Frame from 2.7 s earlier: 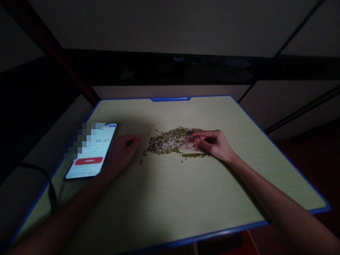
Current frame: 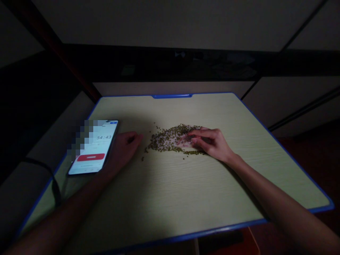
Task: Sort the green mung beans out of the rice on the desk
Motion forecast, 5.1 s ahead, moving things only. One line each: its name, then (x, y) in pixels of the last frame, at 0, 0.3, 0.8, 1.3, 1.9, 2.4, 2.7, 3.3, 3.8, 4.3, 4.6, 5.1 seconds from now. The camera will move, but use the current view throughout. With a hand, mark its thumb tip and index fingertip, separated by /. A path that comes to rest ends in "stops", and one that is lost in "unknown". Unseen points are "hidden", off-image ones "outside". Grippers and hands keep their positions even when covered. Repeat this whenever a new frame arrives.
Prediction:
clear pink plastic protractor: (186, 142) (186, 144) (185, 145) (185, 143) (184, 141) (182, 144) (182, 145) (181, 145) (178, 145) stops
right hand: (193, 139)/(186, 136) (193, 140)/(186, 137) (192, 141)/(185, 138) (193, 139)/(186, 136) (190, 139)/(183, 136) (189, 140)/(181, 138) (188, 142)/(180, 139) stops

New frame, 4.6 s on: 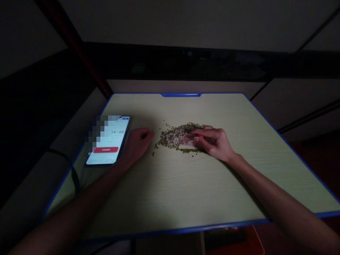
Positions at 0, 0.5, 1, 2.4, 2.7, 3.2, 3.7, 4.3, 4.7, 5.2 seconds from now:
clear pink plastic protractor: (188, 142) (188, 140) (188, 143) (189, 140) (188, 141) (187, 143) (184, 144) (182, 146) (180, 150) (191, 163)
small bunch of green mung beans: (191, 150) (191, 150) (191, 150) (191, 150) (191, 150) (191, 150) (191, 150) (185, 152) (183, 155) (186, 164)
right hand: (196, 138)/(189, 135) (195, 139)/(188, 136) (194, 140)/(188, 137) (195, 138)/(188, 135) (194, 139)/(187, 137) (192, 141)/(186, 138) (191, 142)/(184, 139) (188, 145)/(180, 144) (192, 152)/(182, 153) (198, 162)/(188, 164)

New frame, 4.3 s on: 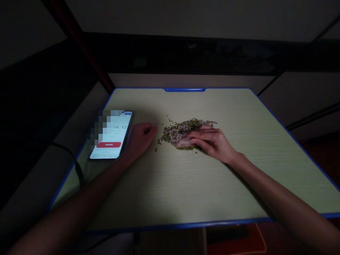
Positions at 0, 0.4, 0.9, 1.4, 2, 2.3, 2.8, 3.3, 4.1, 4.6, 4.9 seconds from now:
clear pink plastic protractor: (185, 142) (183, 146) (195, 159) (212, 172) (190, 181) (217, 175) (226, 135) (213, 158) (211, 134) (196, 138) (197, 136)
small bunch of green mung beans: (188, 148) (186, 151) (189, 159) (209, 167) (220, 154) (211, 165) (210, 161) (207, 167) (212, 169) stops
right hand: (191, 141)/(183, 139) (195, 148)/(185, 149) (202, 158)/(191, 160) (223, 176)/(208, 172) (195, 180)/(187, 177) (231, 171)/(216, 170) (236, 140)/(224, 134) (228, 166)/(209, 153) (217, 135)/(209, 130) (203, 136)/(198, 133) (204, 134)/(200, 132)

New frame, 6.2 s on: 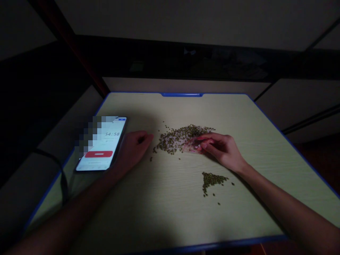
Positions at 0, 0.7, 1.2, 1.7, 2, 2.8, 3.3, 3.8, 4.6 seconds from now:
clear pink plastic protractor: (193, 145) (191, 144) (191, 145) (190, 146) (189, 144) (186, 150) (188, 145) stops
right hand: (201, 145)/(195, 141) (200, 144)/(194, 140) (200, 145)/(193, 141) (200, 146)/(194, 142) (198, 146)/(193, 141) (195, 151)/(189, 147) (196, 146)/(191, 142) stops

